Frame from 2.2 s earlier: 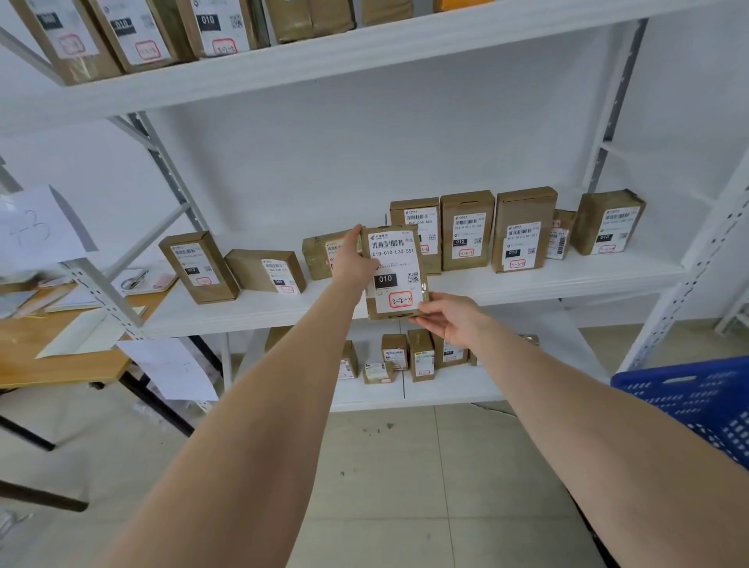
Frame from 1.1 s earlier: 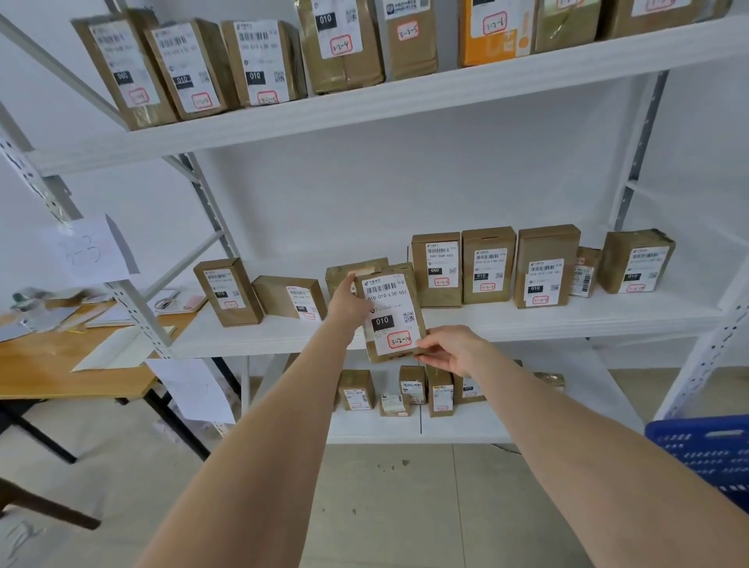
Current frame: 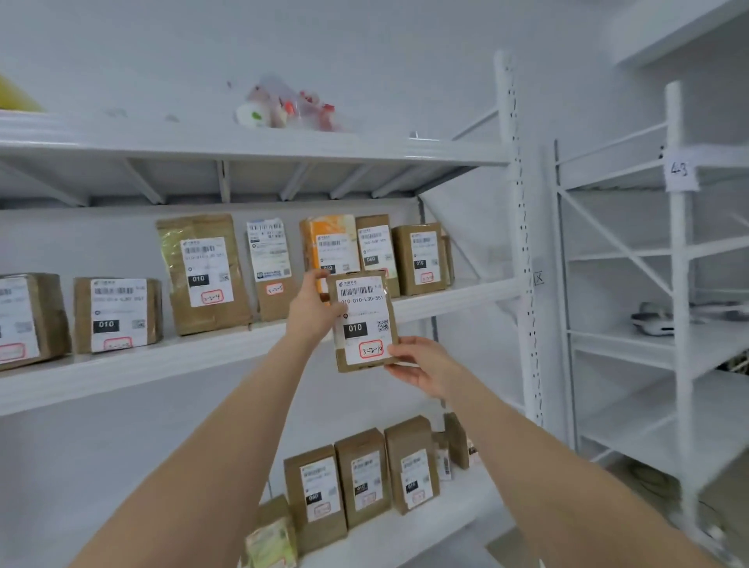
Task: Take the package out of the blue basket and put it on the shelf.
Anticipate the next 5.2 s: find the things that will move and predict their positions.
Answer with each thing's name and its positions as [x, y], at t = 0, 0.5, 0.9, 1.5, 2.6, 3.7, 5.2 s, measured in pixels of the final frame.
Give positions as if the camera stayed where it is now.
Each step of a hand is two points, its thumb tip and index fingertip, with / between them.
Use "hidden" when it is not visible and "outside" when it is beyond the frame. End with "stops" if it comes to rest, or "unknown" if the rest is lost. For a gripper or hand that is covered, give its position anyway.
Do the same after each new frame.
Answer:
brown box labeled 3-2-10: [363, 321] [466, 268] [490, 242] [487, 253] [488, 254] [478, 256] [478, 253]
left hand: [342, 306]/[328, 274] [451, 260]/[435, 233] [478, 235]/[464, 208] [476, 245]/[465, 225] [481, 244]/[479, 220] [465, 248]/[465, 228] [479, 259]/[474, 246]
right hand: [386, 353]/[389, 346] [485, 294]/[484, 289] [505, 266]/[502, 260] [500, 265]/[499, 255] [496, 270]/[501, 244] [489, 264]/[485, 249] [494, 279]/[490, 262]

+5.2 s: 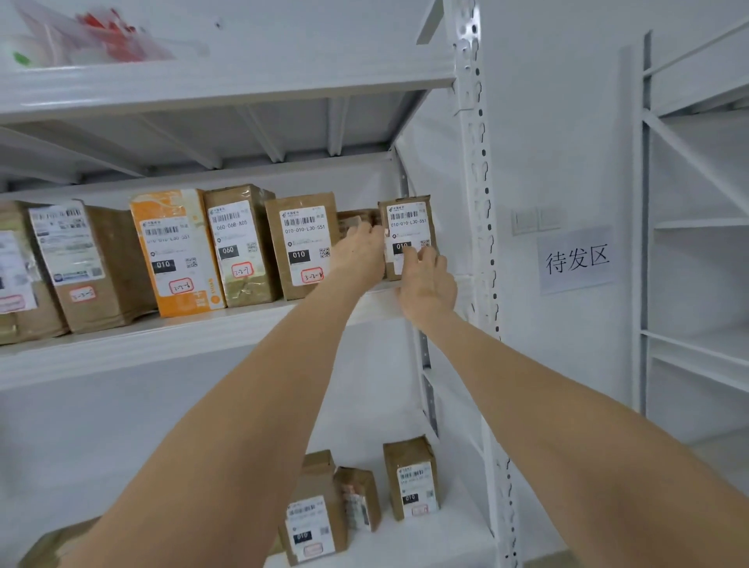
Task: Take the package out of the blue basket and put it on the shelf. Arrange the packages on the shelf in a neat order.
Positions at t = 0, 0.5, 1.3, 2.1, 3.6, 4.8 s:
left hand: [372, 250]/[376, 227] [393, 371]/[402, 340] outside outside outside outside
right hand: [410, 279]/[409, 251] [430, 402]/[438, 359] outside outside outside outside

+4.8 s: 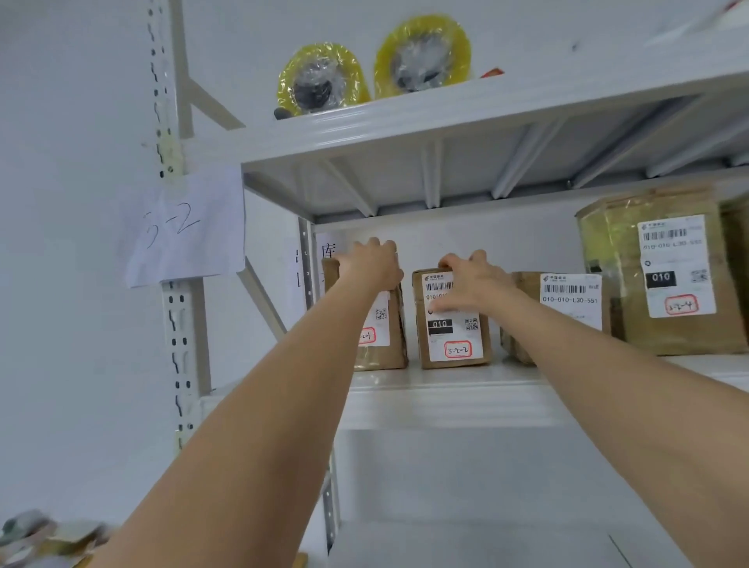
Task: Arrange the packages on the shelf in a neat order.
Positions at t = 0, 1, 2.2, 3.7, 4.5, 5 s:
brown box labeled 3-2-1: [377, 322] [354, 296] stops
small brown box labeled 3-2-2: [452, 319] [410, 314] stops
small brown box labeled 3-2-3: [562, 307] [562, 307] [513, 326] [507, 317] stops
large taped box labeled 3-2-4: [667, 272] [667, 272] [611, 280] [564, 272] stops
narrow brown box labeled 3-2-5: [737, 269] [737, 269] [737, 269] outside [687, 282] [678, 285]
left hand: [392, 262]/[384, 249] [529, 251]/[524, 224] [519, 286]/[509, 274] outside [721, 213]/[686, 191] [696, 212]/[665, 188]
right hand: [429, 306]/[441, 263] [540, 235]/[546, 203] [574, 235]/[596, 195] outside [739, 214]/outside [735, 206]/[748, 181]

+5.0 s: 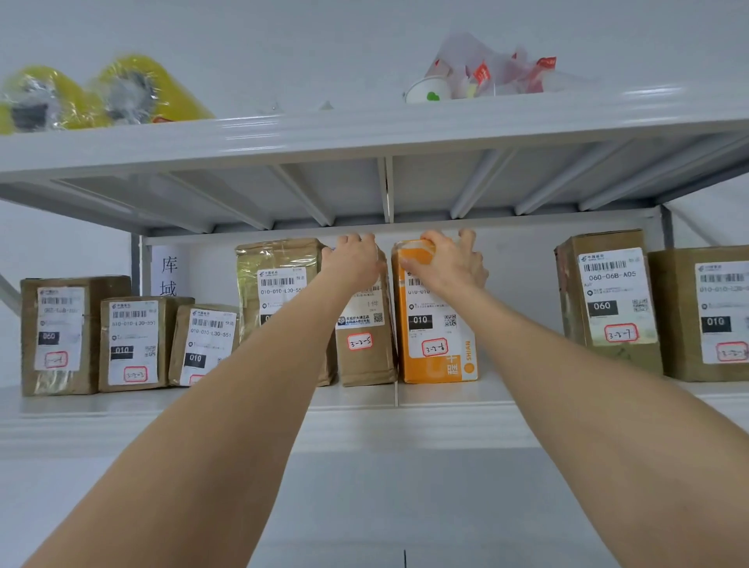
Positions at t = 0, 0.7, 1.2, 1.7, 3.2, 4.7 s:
taped box labeled 3-2-7: [611, 302] [611, 302] [611, 302] [600, 315] [505, 327] [502, 305]
brown box labeled 3-2-8: [708, 313] [708, 313] [708, 313] [723, 319] [578, 317] [573, 309]
left hand: [379, 258]/[369, 235] [400, 245]/[403, 212] [616, 252]/[609, 210] [645, 249]/[624, 229] [533, 241]/[522, 221] [742, 289]/[721, 266]
right hand: [401, 257]/[427, 235] [452, 262]/[473, 226] [676, 243]/[697, 200] [668, 275]/[676, 245] [584, 268]/[599, 243] outside

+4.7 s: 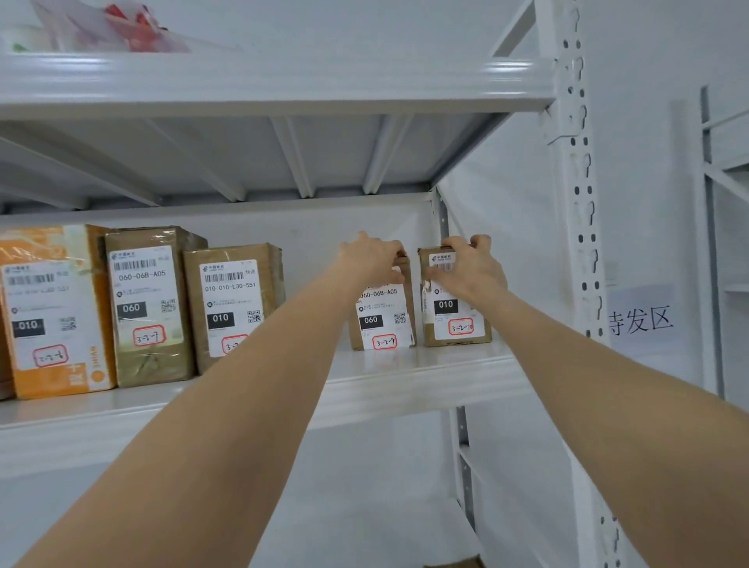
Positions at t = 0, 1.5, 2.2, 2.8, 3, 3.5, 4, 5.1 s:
brown box labeled 3-2-10: [454, 300] [376, 304] [309, 330] hidden hidden hidden hidden hidden
small brown box labeled 3-2-9: [383, 308] [317, 318] [249, 336] hidden hidden hidden hidden hidden
left hand: [400, 272]/[397, 250] [312, 274]/[317, 247] outside/[18, 413] outside outside outside outside outside
right hand: [429, 267]/[444, 241] [357, 290]/[395, 239] [60, 429]/[70, 373] outside outside outside outside outside

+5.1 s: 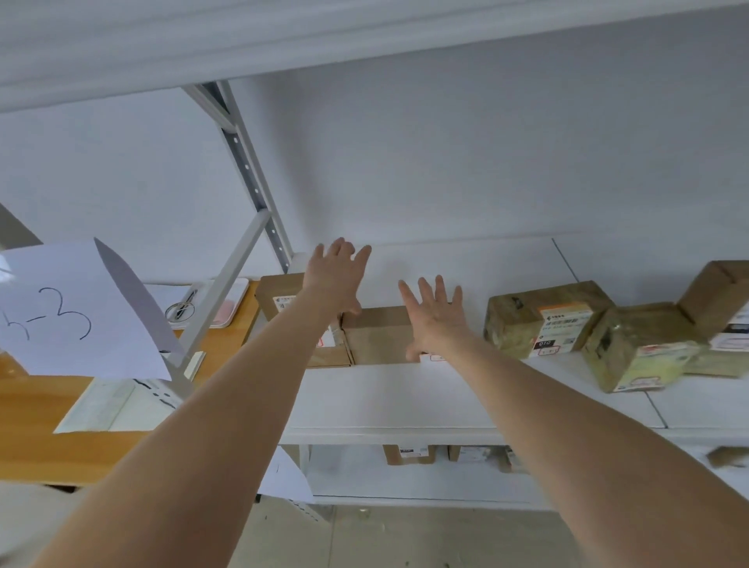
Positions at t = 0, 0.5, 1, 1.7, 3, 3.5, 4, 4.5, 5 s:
long flat brown box: [392, 335] [410, 326] [404, 327] [398, 331] stops
wide tape-wrapped brown box: [547, 321] [546, 320] [517, 328] [504, 328] [462, 325] stops
small yellow-green taped box: [642, 348] [642, 348] [642, 348] [632, 346] [606, 329] [606, 329] [608, 319] [639, 329] [641, 321]
upright brown box with 060 label: [719, 316] [719, 316] [719, 316] [719, 316] [719, 316] [719, 316] [714, 308] [726, 292] [726, 292]
left hand: [357, 307]/[362, 241] [411, 316]/[430, 292] [411, 328]/[429, 288] [534, 342]/[546, 305] [674, 272]/[667, 235] [744, 284]/[738, 245] [635, 331]/[623, 302] [657, 290]/[637, 266] outside
right hand: [410, 354]/[405, 277] [501, 329]/[489, 285] [474, 352]/[474, 285] [625, 341]/[604, 292] outside/[729, 228] outside outside/[716, 249] [729, 288]/[718, 215] outside

